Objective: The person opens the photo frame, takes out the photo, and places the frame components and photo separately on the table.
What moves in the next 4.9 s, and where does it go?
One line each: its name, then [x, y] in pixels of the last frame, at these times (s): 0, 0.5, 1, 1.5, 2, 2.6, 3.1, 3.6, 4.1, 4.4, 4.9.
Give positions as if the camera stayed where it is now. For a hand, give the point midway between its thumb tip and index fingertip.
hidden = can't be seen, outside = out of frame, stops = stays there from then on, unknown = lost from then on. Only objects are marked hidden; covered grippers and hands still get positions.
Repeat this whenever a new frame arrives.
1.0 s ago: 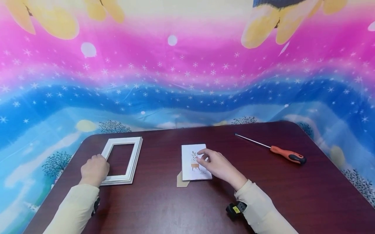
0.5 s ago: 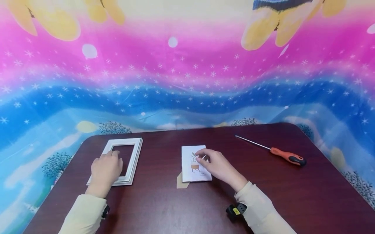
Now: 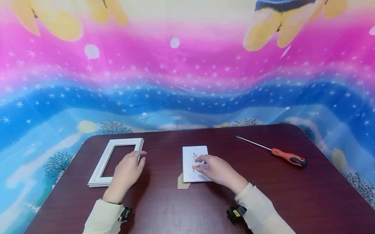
clear frame pane: hidden [195, 163] [195, 161] [195, 161] [204, 158] [207, 158] [208, 155] stops
left hand: [146, 156] [164, 157] [167, 159] [168, 159] [167, 159] stops
right hand: [198, 167] [198, 174] [197, 176] [198, 176] [209, 169] [208, 168] [200, 173] [193, 178] [194, 177] [192, 176] [189, 176]

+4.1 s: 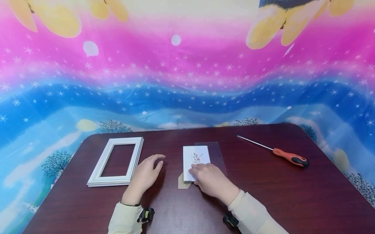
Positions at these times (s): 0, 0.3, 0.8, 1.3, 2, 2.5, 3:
deer photo print: [197, 162] [196, 160] [191, 165] [185, 163] [196, 152] [195, 155] [197, 158]
right hand: [194, 177] [192, 176] [190, 176] [195, 162] [203, 153] [202, 162] [198, 172]

